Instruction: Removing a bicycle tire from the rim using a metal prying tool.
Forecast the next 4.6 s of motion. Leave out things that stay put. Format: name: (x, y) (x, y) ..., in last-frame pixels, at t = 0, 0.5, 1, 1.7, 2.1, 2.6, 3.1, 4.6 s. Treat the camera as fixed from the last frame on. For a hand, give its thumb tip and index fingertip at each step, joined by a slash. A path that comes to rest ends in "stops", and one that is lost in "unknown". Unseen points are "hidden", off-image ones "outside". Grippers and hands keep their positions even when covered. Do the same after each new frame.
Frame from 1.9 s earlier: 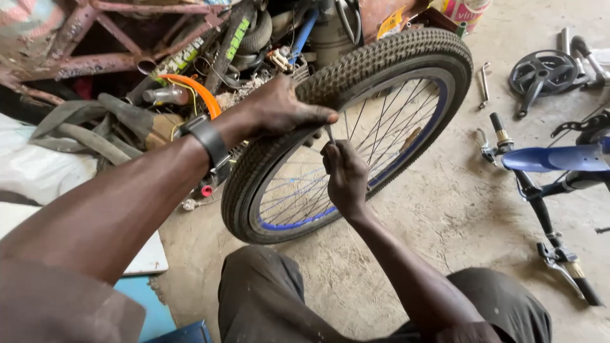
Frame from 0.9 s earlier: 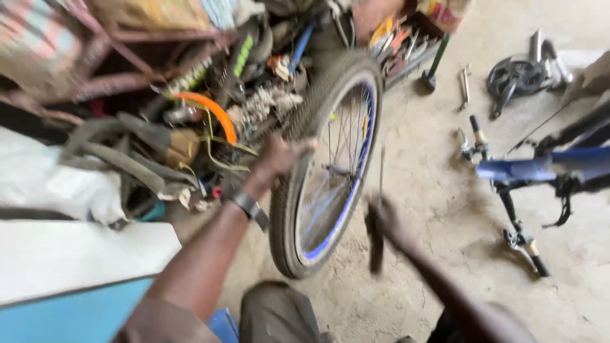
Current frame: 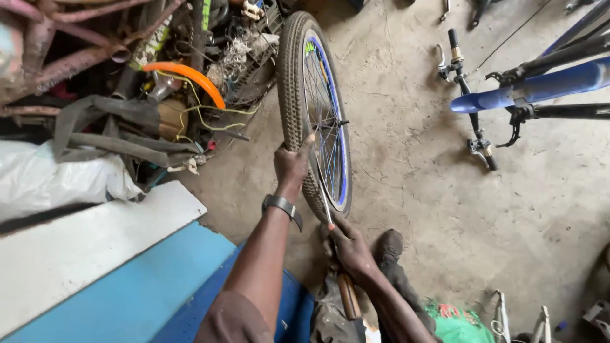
bicycle wheel with blue rim and knobby tire: (315, 120) (315, 115) (302, 118) (299, 117) (306, 117) (316, 116) (314, 116) (318, 112)
metal prying tool with wooden handle: (335, 244) (352, 222) (353, 172) (330, 197) (316, 185) (331, 177) (362, 222) (380, 195)
left hand: (313, 139)/(309, 150) (309, 141)/(300, 148) (288, 150)/(282, 156) (283, 151)/(276, 157) (291, 151)/(282, 157) (316, 159)/(300, 151) (303, 155)/(289, 150) (313, 142)/(296, 137)
right hand: (329, 223)/(323, 203) (335, 200)/(329, 198) (329, 178)/(325, 180) (322, 186)/(316, 183) (285, 185)/(291, 176) (299, 176)/(304, 173) (348, 211)/(347, 196) (371, 193)/(357, 184)

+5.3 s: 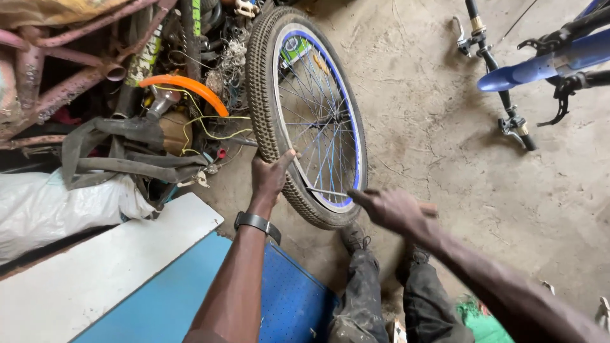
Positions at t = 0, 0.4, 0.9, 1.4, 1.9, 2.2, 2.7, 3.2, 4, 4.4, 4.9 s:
bicycle wheel with blue rim and knobby tire: (308, 118) (309, 115) (314, 111) (321, 108) (326, 103) (322, 106) (321, 110) (306, 112) (307, 111) (313, 107) (323, 110)
metal prying tool with wooden handle: (375, 200) (350, 160) (343, 170) (343, 168) (354, 158) (361, 165) (378, 168) (351, 243) (340, 251) (345, 236) (348, 157)
left hand: (296, 155)/(281, 151) (299, 165)/(284, 159) (301, 156)/(287, 158) (312, 143)/(296, 145) (322, 159)/(311, 157) (319, 158)/(304, 160) (321, 155)/(305, 158) (301, 152)/(283, 150) (301, 154)/(292, 156) (305, 153)/(288, 149) (323, 165)/(305, 159)
right hand: (368, 200)/(346, 189) (323, 182)/(337, 174) (311, 190)/(321, 191) (304, 187)/(310, 183) (314, 175)/(317, 173) (331, 176)/(324, 173) (369, 172)/(366, 170) (339, 241)/(339, 224) (332, 247)/(328, 217) (336, 233)/(328, 206) (346, 164)/(344, 169)

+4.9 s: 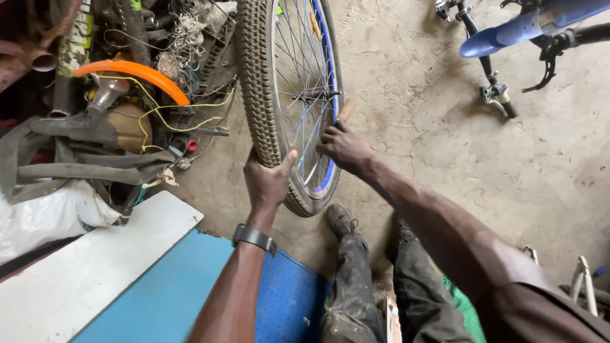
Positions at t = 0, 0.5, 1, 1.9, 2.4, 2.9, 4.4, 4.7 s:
bicycle wheel with blue rim and knobby tire: (292, 91) (293, 96) (300, 99) (317, 107) (310, 103) (304, 109) stops
metal prying tool with wooden handle: (327, 141) (341, 190) (348, 190) (365, 234) (337, 267) (327, 271) (321, 208) (347, 191)
left hand: (298, 155)/(276, 149) (300, 162)/(278, 156) (313, 163)/(292, 147) (308, 157)/(289, 142) (301, 162)/(288, 140) (298, 166)/(287, 145) (289, 170)/(275, 157) (290, 173)/(273, 160)
right hand: (325, 149)/(323, 154) (335, 190)/(330, 196) (344, 192)/(338, 191) (352, 229)/(347, 215) (333, 265)/(332, 234) (325, 277)/(323, 238) (310, 215)/(306, 214) (347, 201)/(346, 200)

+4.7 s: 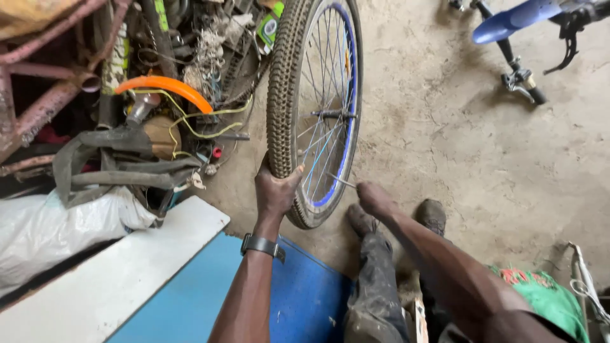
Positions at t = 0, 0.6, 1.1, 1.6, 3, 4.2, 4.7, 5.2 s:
metal prying tool with wooden handle: (362, 190) (353, 248) (352, 259) (305, 263) (346, 205) (341, 190) (334, 138) (342, 122)
left hand: (301, 169)/(286, 158) (305, 164)/(270, 150) (299, 158)/(275, 144) (305, 151)/(281, 140) (288, 154)/(270, 142) (311, 163)/(294, 159) (333, 163)/(316, 157) (320, 147)/(320, 139)
right hand: (363, 199)/(362, 198) (352, 253)/(345, 236) (349, 268)/(345, 241) (299, 262)/(303, 244) (343, 211)/(348, 210) (315, 184)/(321, 175) (299, 134)/(317, 124) (306, 126)/(326, 122)

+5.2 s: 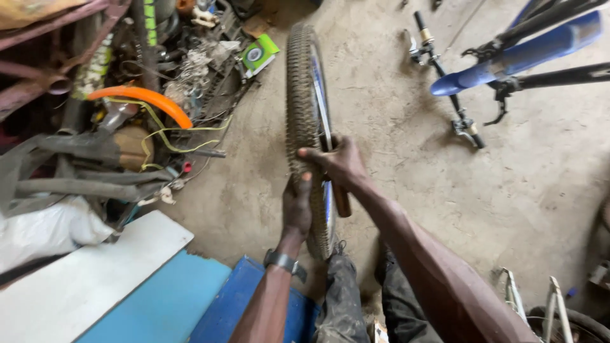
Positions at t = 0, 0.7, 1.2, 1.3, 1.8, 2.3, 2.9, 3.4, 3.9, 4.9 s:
bicycle wheel with blue rim and knobby tire: (311, 141) (317, 122) (321, 127) (320, 130) (321, 121) (322, 128) (324, 128) (313, 130) (303, 131) (309, 130)
metal prying tool with wooden handle: (331, 152) (370, 214) (353, 230) (352, 243) (343, 269) (337, 271) (366, 189) (334, 219) (323, 263) (320, 277)
left hand: (312, 173)/(310, 165) (332, 168)/(293, 153) (304, 138)/(266, 130) (303, 155)/(260, 137) (311, 167)/(279, 151) (307, 181)/(291, 166) (309, 190)/(287, 165) (300, 192)/(281, 171) (280, 190)/(257, 163) (291, 184)/(273, 164)
right hand: (299, 152)/(316, 150) (360, 207)/(361, 199) (353, 237)/(351, 222) (344, 255)/(344, 232) (342, 282)/(341, 250) (335, 280)/(339, 250) (365, 193)/(361, 193) (332, 227)/(329, 215) (321, 266)/(314, 250) (312, 259)/(303, 261)

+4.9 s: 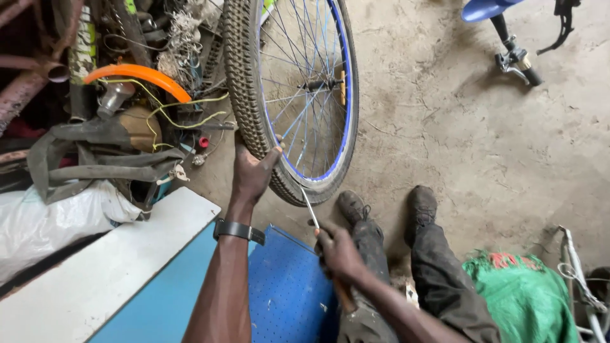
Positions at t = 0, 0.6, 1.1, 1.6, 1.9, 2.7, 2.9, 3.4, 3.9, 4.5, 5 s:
bicycle wheel with blue rim and knobby tire: (293, 83) (311, 78) (292, 85) (276, 88) (282, 91) (295, 90) (301, 83) (293, 89) (286, 98) (299, 107) (297, 93)
metal prying tool with wooden handle: (325, 249) (348, 163) (329, 185) (341, 202) (346, 207) (347, 154) (344, 151) (333, 243) (302, 260) (352, 181) (333, 184)
left hand: (278, 150)/(257, 129) (288, 144)/(277, 125) (271, 151)/(261, 138) (258, 158)/(245, 142) (262, 144)/(238, 132) (292, 143)/(281, 128) (286, 143)/(272, 120) (269, 152)/(258, 121) (283, 166)/(273, 137) (288, 176)/(282, 147) (283, 159)/(274, 140)
right hand: (315, 230)/(306, 232) (337, 168)/(331, 168) (327, 186)/(322, 188) (324, 203)/(331, 206) (325, 205)/(336, 213) (338, 159)/(336, 158) (343, 159)/(334, 151) (324, 234)/(320, 220) (300, 254)/(291, 242) (340, 186)/(339, 187) (327, 187)/(318, 182)

